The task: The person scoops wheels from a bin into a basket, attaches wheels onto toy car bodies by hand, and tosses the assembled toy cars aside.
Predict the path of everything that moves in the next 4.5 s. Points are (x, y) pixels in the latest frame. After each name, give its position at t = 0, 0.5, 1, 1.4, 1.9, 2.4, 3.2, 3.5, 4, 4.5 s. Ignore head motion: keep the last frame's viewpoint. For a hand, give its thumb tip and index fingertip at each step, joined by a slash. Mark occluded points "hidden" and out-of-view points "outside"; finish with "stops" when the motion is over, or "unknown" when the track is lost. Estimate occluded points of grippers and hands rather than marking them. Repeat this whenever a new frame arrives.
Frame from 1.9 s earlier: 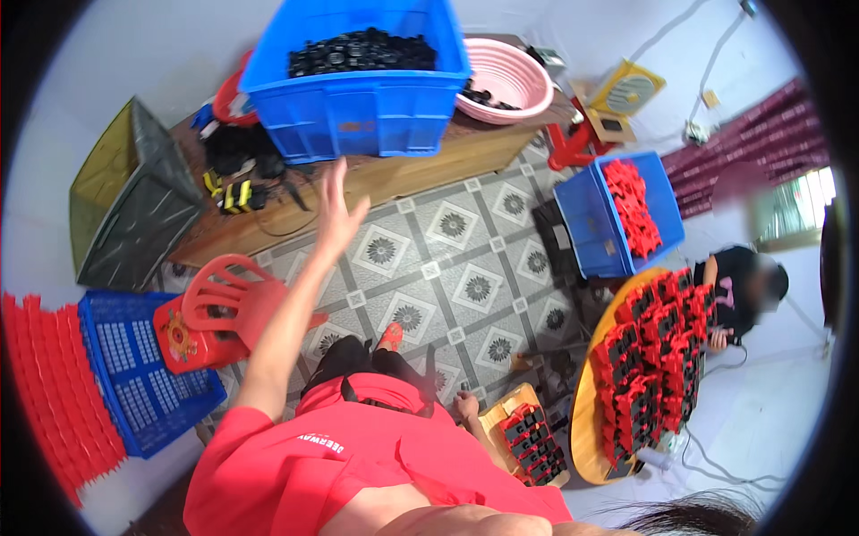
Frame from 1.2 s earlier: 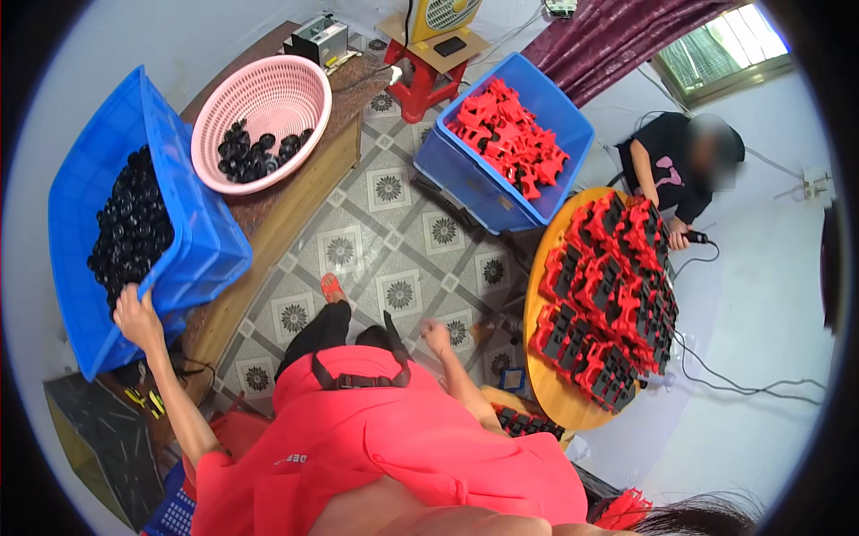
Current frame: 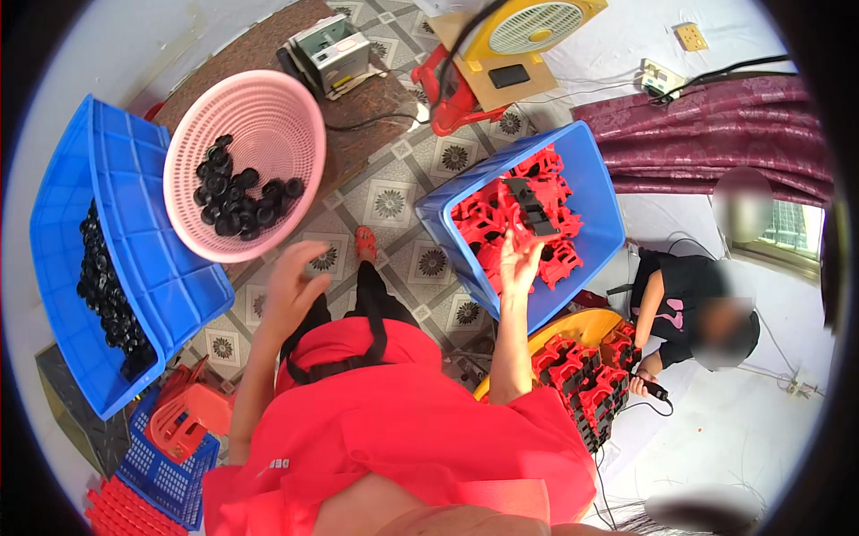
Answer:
red toy car body: (528, 210) (277, 336) (188, 276) (175, 221) (208, 261) (224, 264) (184, 221) (190, 223) (191, 234) (222, 292)
black toy wheel: hidden hidden hidden (178, 158) (204, 237) (220, 242) (181, 190) (182, 190) (193, 205) hidden
black toy wheel: hidden hidden hidden hidden hidden (215, 153) (219, 218) (223, 218) (228, 242) hidden
left hand: (331, 281)/(323, 248) (261, 381)/(268, 268) (146, 299)/(171, 241) (161, 216)/(145, 212) (207, 247)/(183, 231) (209, 251)/(195, 245) (170, 201)/(150, 206) (181, 220)/(155, 221) (215, 251)/(142, 237) (191, 304)/(211, 249)
right hand: (542, 243)/(533, 231) (296, 306)/(284, 289) (275, 172)/(261, 159) (186, 151)/(171, 130) (205, 245)/(190, 201) (229, 152)/(210, 146) (228, 215)/(215, 202) (221, 213)/(211, 190) (224, 242)/(204, 201) (194, 185)/(187, 184)

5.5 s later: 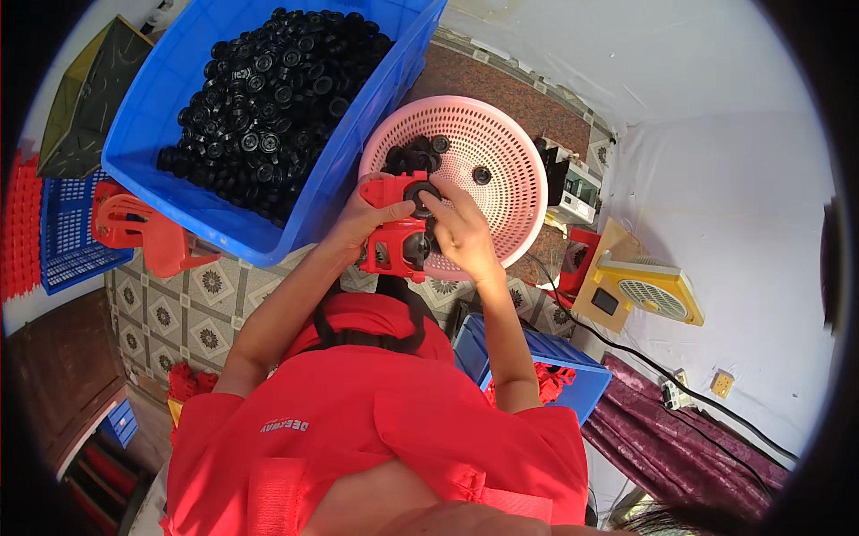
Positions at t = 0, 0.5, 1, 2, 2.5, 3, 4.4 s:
red toy car body: (397, 225) (396, 246) (401, 232) (431, 181) (367, 123) (71, 125) hidden
black toy wheel: (421, 198) (416, 228) (421, 213) (456, 154) (411, 102) hidden hidden
black toy wheel: hidden hidden hidden (460, 207) (418, 183) hidden hidden
left hand: (410, 206)/(394, 180) (412, 236)/(394, 200) (415, 221)/(393, 188) (450, 162)/(411, 123) (409, 208)/(291, 108) (69, 106)/(60, 120) (343, 111)/(359, 85)
right hand: (440, 220)/(430, 192) (425, 222)/(417, 187) (429, 210)/(418, 187) (462, 212)/(467, 190) (412, 183)/(401, 110) (270, 159)/(271, 135) (505, 365)/(501, 362)

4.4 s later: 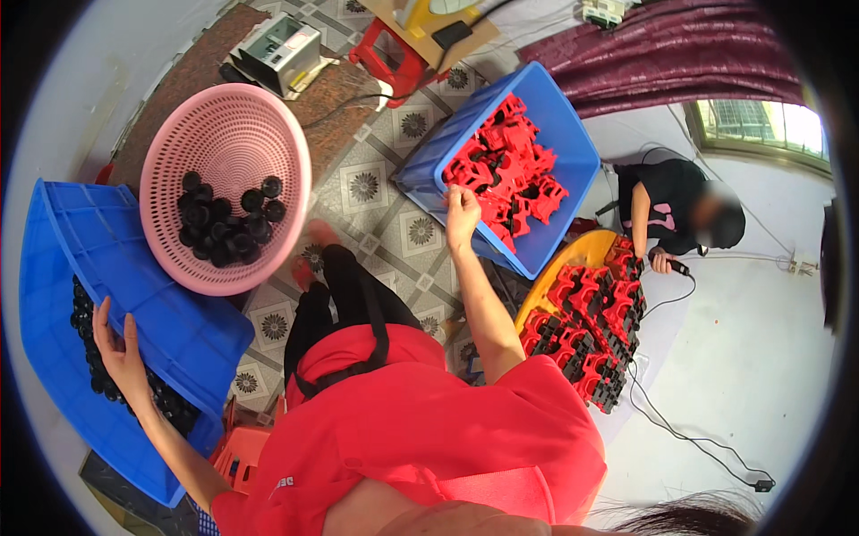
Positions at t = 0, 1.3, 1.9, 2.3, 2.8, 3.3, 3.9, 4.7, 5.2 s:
red toy car body: hidden (279, 313) (180, 333) (182, 306) (226, 307) (229, 300) (195, 259) (210, 277) (233, 317)
black toy wheel: hidden hidden (172, 231) (164, 278) (235, 291) (220, 277) (178, 235) (191, 253) hidden
black toy wheel: hidden hidden hidden hidden hidden (221, 186) (232, 163) (240, 262) hidden
left hand: (123, 317)/(106, 298) (299, 310)/(229, 269) (162, 333)/(138, 319) (175, 306)/(134, 300) (241, 304)/(182, 292) (217, 290)/(191, 298) (178, 251)/(162, 260) (241, 282)/(184, 283) (181, 352)/(200, 282)
right hand: (453, 186)/(449, 188) (282, 191)/(274, 175) (188, 220)/(173, 205) (174, 272)/(148, 249) (237, 294)/(193, 259) (222, 189)/(219, 186) (232, 159)/(234, 153) (237, 264)/(218, 235) (273, 298)/(201, 293)

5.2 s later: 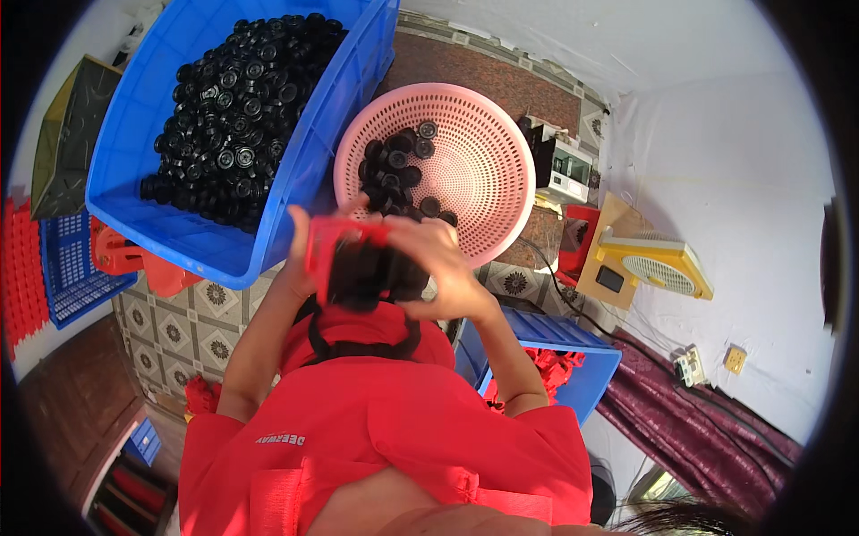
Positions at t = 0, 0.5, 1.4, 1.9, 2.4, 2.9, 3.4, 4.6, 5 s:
red toy car body: (362, 263) (357, 242) (369, 250) (367, 236) (378, 207) (379, 212) (384, 191) hidden hidden
black toy wheel: hidden (425, 152) (395, 241) (381, 213) (398, 183) (402, 184) (411, 196) hidden hidden
black toy wheel: hidden hidden hidden (433, 144) (408, 229) (411, 236) (415, 253) hidden hidden
left hand: (287, 205)/(367, 204) (344, 224)/(352, 194) (384, 248)/(368, 205) (375, 220)/(356, 195) (391, 188)/(364, 164) (393, 191)/(364, 158) (399, 269)/(305, 135) (111, 86)/(121, 68) (309, 178)/(316, 141)
right hand: (405, 300)/(388, 235) (426, 158)/(427, 143) (393, 245)/(393, 199) (435, 145)/(439, 133) (409, 228)/(419, 215) (413, 241)/(424, 213) (401, 262)/(447, 151) (332, 286)/(339, 265) (529, 352)/(536, 360)

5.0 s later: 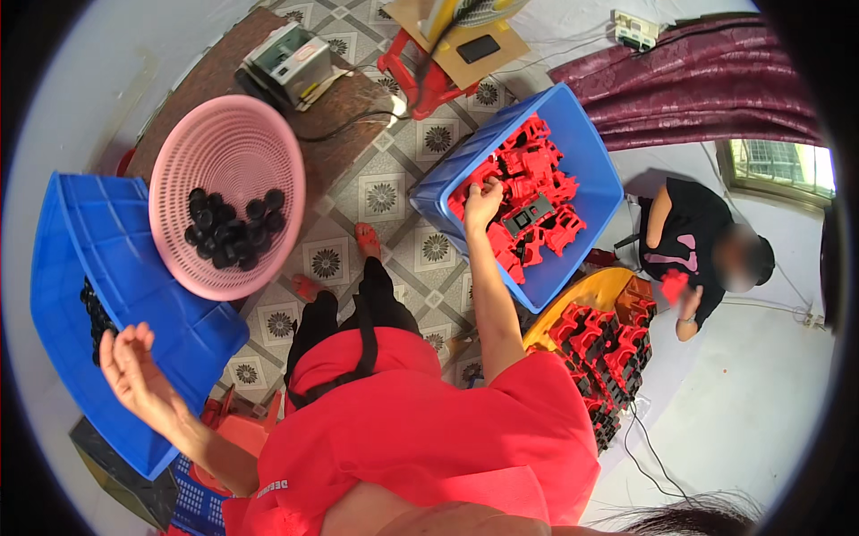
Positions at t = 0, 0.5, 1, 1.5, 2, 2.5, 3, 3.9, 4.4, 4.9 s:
red toy car body: hidden (486, 188) (315, 269) (246, 329) (238, 323) (244, 330) (221, 305) (199, 275) (195, 288) (226, 342)
black toy wheel: hidden hidden hidden (270, 201) (225, 304) (242, 309) (203, 281) (184, 247) (185, 262) hidden
black toy wheel: hidden hidden hidden hidden hidden hidden (221, 212) (223, 271) (224, 281) hidden
left hand: (121, 349)/(111, 328) (316, 245)/(307, 225) (316, 255)/(279, 233) (225, 317)/(217, 304) (229, 311)/(210, 298) (238, 323)/(218, 303) (199, 293)/(193, 299) (176, 266)/(161, 268) (218, 293)/(192, 280) (195, 351)/(206, 303)
right hand: (474, 181)/(490, 178) (469, 188)/(507, 199) (346, 288)/(341, 236) (258, 196)/(249, 187) (224, 305)/(225, 292) (228, 308)/(216, 282) (224, 213)/(217, 200) (215, 276)/(200, 253) (216, 282)/(196, 254) (180, 251)/(176, 251)

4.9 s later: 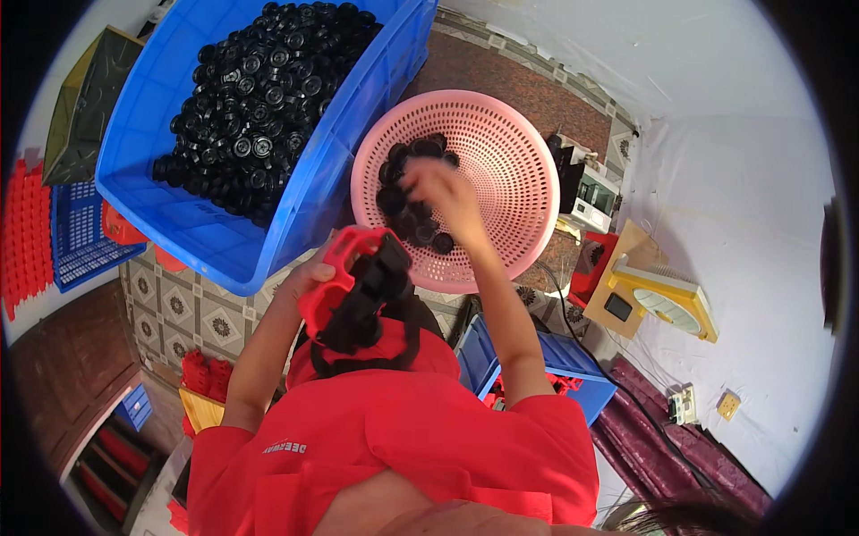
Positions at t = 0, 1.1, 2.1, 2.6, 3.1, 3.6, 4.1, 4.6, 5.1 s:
red toy car body: (354, 287) (383, 263) (406, 212) (389, 195) (138, 155) hidden hidden hidden hidden
red toy car body: hidden hidden hidden hidden hidden hidden (515, 415) (500, 397) (385, 321)
black toy wheel: hidden (408, 253) (422, 185) (424, 160) (126, 114) hidden hidden hidden hidden
black toy wheel: hidden hidden (444, 234) (434, 238) (165, 138) hidden hidden hidden hidden
left hand: (331, 259)/(372, 234) (394, 253)/(371, 205) (415, 189)/(386, 172) (395, 198)/(323, 127) (135, 160)/(121, 136) (84, 82)/(100, 62) (412, 380)/(434, 327) (490, 398)/(504, 359) (368, 294)/(386, 259)
right hand: (418, 184)/(409, 169) (411, 256)/(421, 205) (447, 233)/(451, 220) (425, 237)/(446, 146) (218, 226)/(244, 122) (288, 304)/(300, 278) (517, 396)/(518, 428) (490, 424)/(509, 400) (458, 206)/(462, 198)

